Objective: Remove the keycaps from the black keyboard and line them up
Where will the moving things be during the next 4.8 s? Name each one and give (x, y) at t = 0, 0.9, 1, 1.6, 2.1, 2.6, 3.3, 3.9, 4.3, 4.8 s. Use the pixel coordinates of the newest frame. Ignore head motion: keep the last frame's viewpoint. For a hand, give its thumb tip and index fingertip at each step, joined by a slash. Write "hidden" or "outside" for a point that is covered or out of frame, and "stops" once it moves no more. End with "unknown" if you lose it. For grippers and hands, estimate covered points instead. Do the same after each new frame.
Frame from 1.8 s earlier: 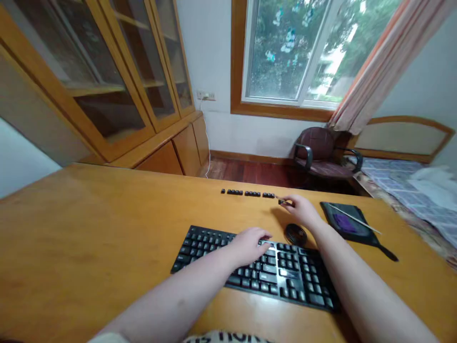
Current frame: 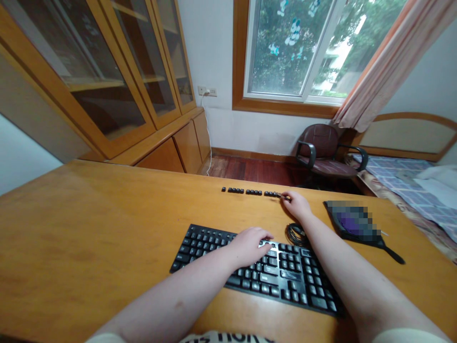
black keyboard: (255, 267) (255, 267) (255, 267) (253, 265) (250, 261) (246, 262) stops
keycap puller: (286, 197) (309, 195) (300, 212) (288, 229) (276, 237) (281, 238) (295, 227) (298, 229) (302, 234) (299, 227)
black keycap: hidden hidden hidden hidden hidden hidden (279, 234) (278, 231) (278, 226) (291, 220)
left hand: (271, 246)/(274, 240) (276, 259)/(278, 242) (276, 259)/(277, 242) (274, 257)/(275, 240) (266, 255)/(268, 237) (275, 243)/(274, 244) (279, 239)/(281, 232) (280, 234)/(282, 229) (280, 228)/(274, 223) (281, 228)/(276, 226)
right hand: (284, 199)/(282, 196) (311, 197)/(304, 196) (303, 212)/(298, 210) (287, 234)/(286, 233) (279, 245)/(275, 243) (278, 243)/(274, 239) (287, 230)/(283, 230) (288, 231)/(282, 230) (296, 234)/(288, 234) (291, 223)/(288, 217)

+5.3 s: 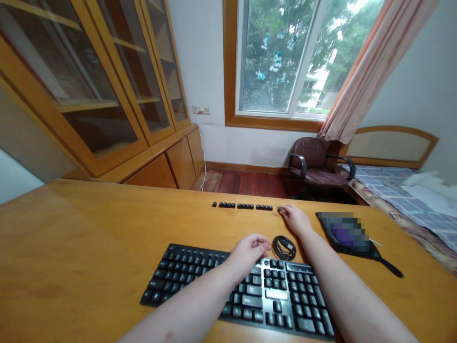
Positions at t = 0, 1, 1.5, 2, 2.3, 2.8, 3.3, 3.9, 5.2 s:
keycap puller: (284, 212) (300, 211) (280, 241) (275, 250) (281, 253) (285, 238) (277, 241) (289, 234) (288, 209)
black keycap: hidden hidden hidden hidden hidden (268, 250) (266, 249) (266, 241) (282, 208)
left hand: (270, 244)/(268, 245) (271, 257)/(275, 255) (278, 280)/(274, 259) (276, 271)/(269, 264) (276, 265)/(273, 267) (271, 256)/(274, 248) (272, 257)/(275, 249) (268, 239)/(265, 238) (269, 245)/(268, 242)
right hand: (280, 211)/(279, 209) (294, 212)/(293, 209) (275, 243)/(277, 250) (269, 258)/(269, 261) (274, 258)/(271, 261) (281, 235)/(276, 241) (274, 240)/(272, 248) (281, 235)/(273, 236) (285, 211)/(285, 202)

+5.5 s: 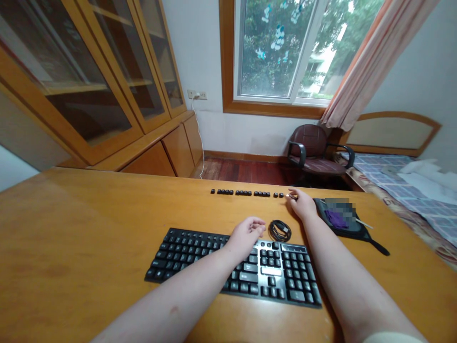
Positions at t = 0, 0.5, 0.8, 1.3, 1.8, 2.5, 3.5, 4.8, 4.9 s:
keycap puller: (293, 196) (288, 198) (287, 198) (297, 197) (287, 225) (277, 243) (279, 231) (289, 232) (288, 233)
left hand: (265, 227)/(265, 225) (265, 229)/(265, 226) (265, 229)/(265, 226) (277, 255)/(277, 237) (278, 263)/(278, 239) (276, 259)/(275, 251) (276, 258)/(275, 243) (273, 246)/(276, 237) (273, 247)/(278, 240)
right hand: (290, 197)/(288, 190) (287, 199)/(284, 193) (286, 199)/(284, 193) (292, 193)/(290, 191) (288, 219)/(282, 225) (270, 250)/(272, 249) (274, 226)/(276, 237) (280, 232)/(275, 236) (279, 233)/(274, 237)

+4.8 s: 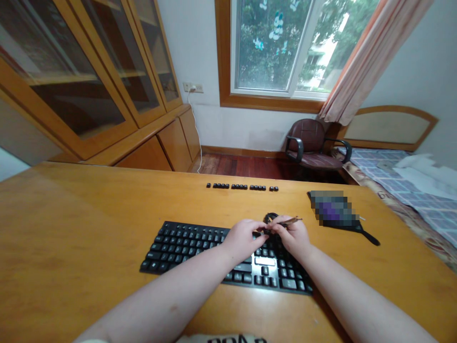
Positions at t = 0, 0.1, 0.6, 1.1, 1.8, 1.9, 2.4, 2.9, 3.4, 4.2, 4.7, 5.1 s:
keycap puller: (282, 224) (281, 225) (284, 222) (286, 221) (280, 226) (285, 217) (289, 190) (286, 190) (284, 189) (284, 189) (285, 188) (283, 199)
black keycap: (263, 232) (262, 233) (265, 230) (268, 229) (264, 219) (273, 210) (283, 190) stops
left hand: (267, 238)/(270, 229) (267, 238)/(271, 232) (268, 234)/(272, 227) (272, 233)/(271, 229) (264, 226)/(263, 219) (264, 225)/(264, 220) (262, 226)/(264, 225) (262, 228)/(265, 226) (263, 228)/(265, 226) (263, 229)/(266, 227) (262, 228)/(266, 227) (275, 276)/(282, 250)
right hand: (273, 224)/(269, 228) (272, 225)/(268, 229) (276, 221)/(270, 225) (284, 220)/(276, 227) (269, 229)/(264, 222) (276, 215)/(273, 208) (284, 191)/(285, 191) (282, 190)/(284, 191) (281, 190)/(282, 192) (280, 190)/(281, 190) (282, 188)/(284, 184) (278, 197)/(277, 200)

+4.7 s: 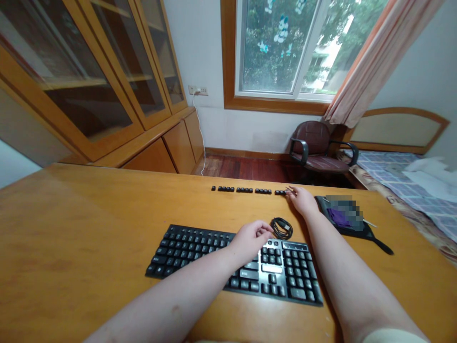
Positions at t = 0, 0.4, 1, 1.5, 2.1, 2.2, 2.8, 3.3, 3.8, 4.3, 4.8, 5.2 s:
black keyboard: (234, 263) (235, 266) (240, 263) (253, 252) (265, 255) (266, 256) (266, 248) (268, 247) (264, 235) (268, 236) (267, 239) (271, 242)
keycap puller: (291, 191) (290, 203) (321, 246) (341, 233) (312, 228) (308, 228) (300, 216) (341, 244) (330, 222) (338, 218) (308, 205) (212, 196)
coiled black cable: (281, 229) (281, 229) (281, 229) (298, 218) (303, 225) (300, 229) (299, 223) (303, 225) (296, 214) stops
left hand: (269, 234)/(273, 232) (284, 286)/(290, 258) (179, 234)/(167, 223) (175, 225)/(177, 218) (189, 220)/(192, 216) (191, 221)/(192, 217) (200, 213)/(202, 211) (198, 216)/(202, 212) (198, 217)/(201, 211) (201, 218)/(204, 212) (206, 223)/(207, 212) (207, 224)/(207, 210)
right hand: (288, 192)/(289, 188) (285, 202)/(283, 204) (311, 246)/(307, 245) (329, 235)/(324, 236) (308, 227)/(299, 224) (303, 227)/(297, 230) (294, 218)/(296, 221) (335, 240)/(341, 257) (325, 222)/(330, 233) (333, 220)/(334, 215) (309, 195)/(295, 200) (203, 197)/(208, 200)

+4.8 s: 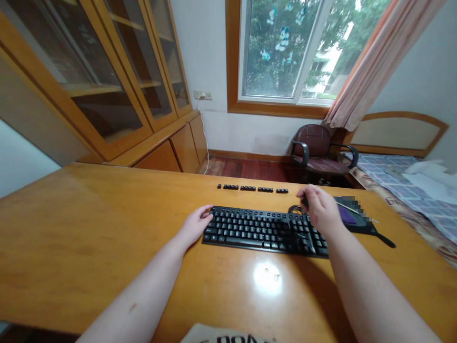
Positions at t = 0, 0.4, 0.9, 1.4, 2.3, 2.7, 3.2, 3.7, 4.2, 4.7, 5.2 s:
keycap puller: (305, 199) (219, 191) (214, 202) (213, 206) (216, 199) (217, 199) (218, 202) (250, 191) (246, 193) (244, 194) (242, 195)
black keycap: hidden hidden hidden hidden (205, 207) (204, 205) (201, 203) (215, 188) (217, 193) stops
left hand: (214, 215)/(214, 207) (214, 217)/(214, 205) (214, 218)/(216, 207) (214, 215)/(216, 212) (209, 208)/(210, 205) (205, 206)/(206, 203) (199, 205)/(201, 202) (217, 191)/(218, 187) stops
right hand: (306, 189)/(294, 195) (211, 192)/(216, 195) (209, 201)/(212, 204) (207, 209)/(212, 209) (209, 203)/(208, 206) (209, 202)/(206, 206) (208, 205)/(205, 206) (243, 191)/(240, 193) (239, 194)/(238, 199) (237, 195)/(236, 200) (235, 197)/(234, 201)

